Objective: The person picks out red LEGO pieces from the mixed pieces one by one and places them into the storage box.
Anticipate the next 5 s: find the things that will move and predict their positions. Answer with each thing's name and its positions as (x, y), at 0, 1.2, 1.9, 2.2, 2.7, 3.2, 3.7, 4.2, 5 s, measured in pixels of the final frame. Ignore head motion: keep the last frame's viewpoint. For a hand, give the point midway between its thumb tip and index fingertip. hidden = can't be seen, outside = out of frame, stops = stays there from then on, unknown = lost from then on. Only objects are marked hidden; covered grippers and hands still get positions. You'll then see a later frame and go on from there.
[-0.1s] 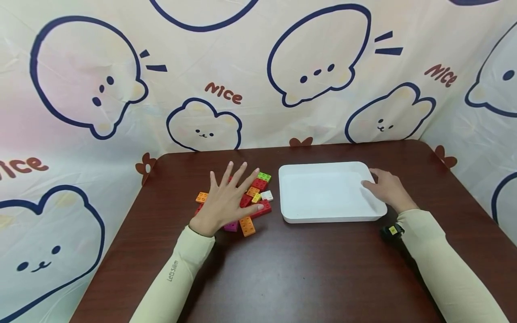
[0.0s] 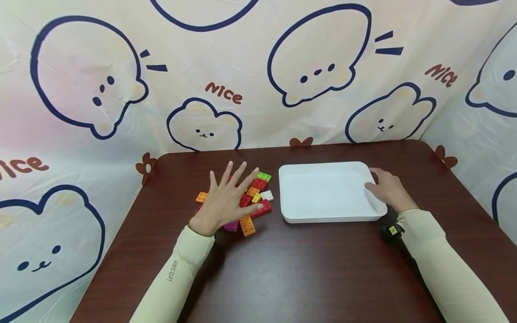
red LEGO brick: hidden (235, 183) (232, 179) (233, 179) (234, 178) (237, 177) (244, 170) (258, 167) (283, 164)
left hand: (254, 188) (234, 174) (233, 182) (233, 183) (233, 183) (235, 180) (243, 172) (257, 168) (281, 167)

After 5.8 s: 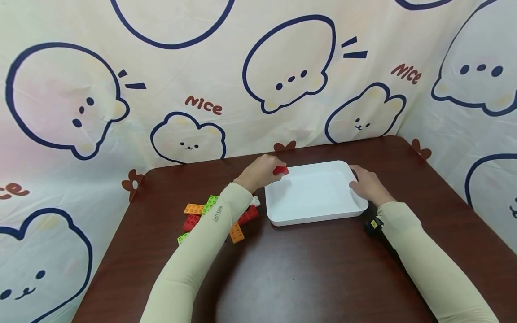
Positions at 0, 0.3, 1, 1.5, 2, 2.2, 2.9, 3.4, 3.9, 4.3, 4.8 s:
red LEGO brick: (280, 170) (283, 173) (284, 180) (284, 182) stops
left hand: (279, 173) (282, 176) (280, 183) (279, 185) (279, 182) (277, 179) (263, 176) (253, 182) (247, 190) (246, 193) (246, 194)

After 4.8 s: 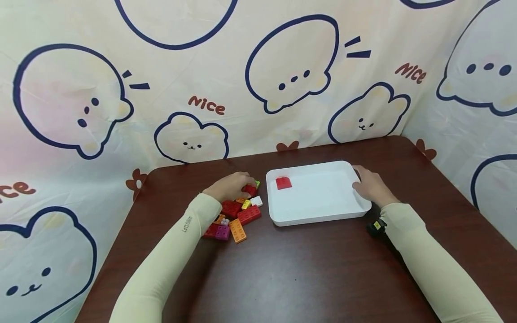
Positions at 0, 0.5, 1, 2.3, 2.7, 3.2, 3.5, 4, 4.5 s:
red LEGO brick: (250, 190) (249, 191) (249, 188) (264, 173) (277, 170) (292, 167) (299, 167) (305, 172) (306, 175)
left hand: (248, 194) (248, 195) (247, 191) (264, 177) (277, 173) (291, 171) (297, 171) (303, 175) (303, 177)

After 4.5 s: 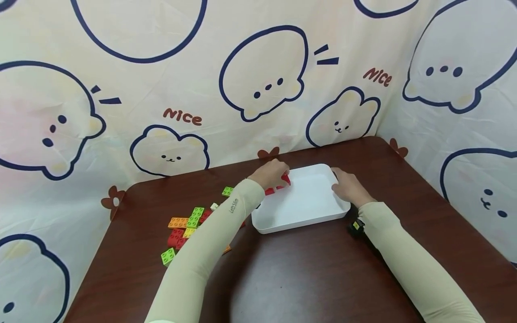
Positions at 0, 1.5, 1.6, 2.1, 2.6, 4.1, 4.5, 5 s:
left hand: (283, 181) (283, 186) (282, 185) (279, 175) (267, 169) (226, 181) (220, 189) (212, 203)

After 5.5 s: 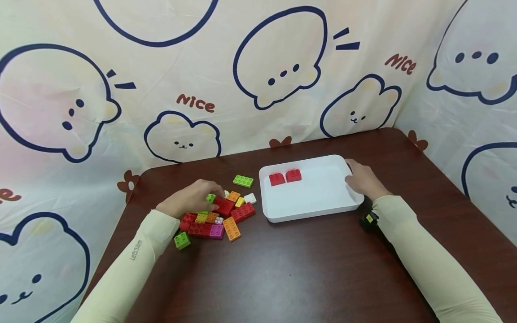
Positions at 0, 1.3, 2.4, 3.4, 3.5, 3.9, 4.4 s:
red LEGO brick: (224, 205) (223, 205) (223, 205) (219, 202) (219, 201) (224, 199) (236, 189)
left hand: (216, 205) (216, 208) (218, 210) (218, 207) (219, 206) (224, 204) (235, 196)

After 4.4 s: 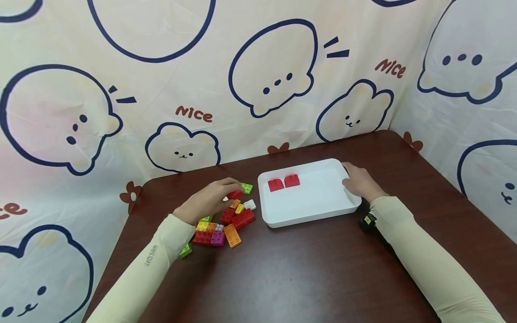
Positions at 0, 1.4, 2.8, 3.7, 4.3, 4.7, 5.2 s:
red LEGO brick: (234, 195) (261, 182) (297, 168) (310, 167) (311, 172) (311, 175) (308, 177)
left hand: (234, 201) (262, 187) (295, 172) (306, 172) (307, 176) (306, 178) (303, 180)

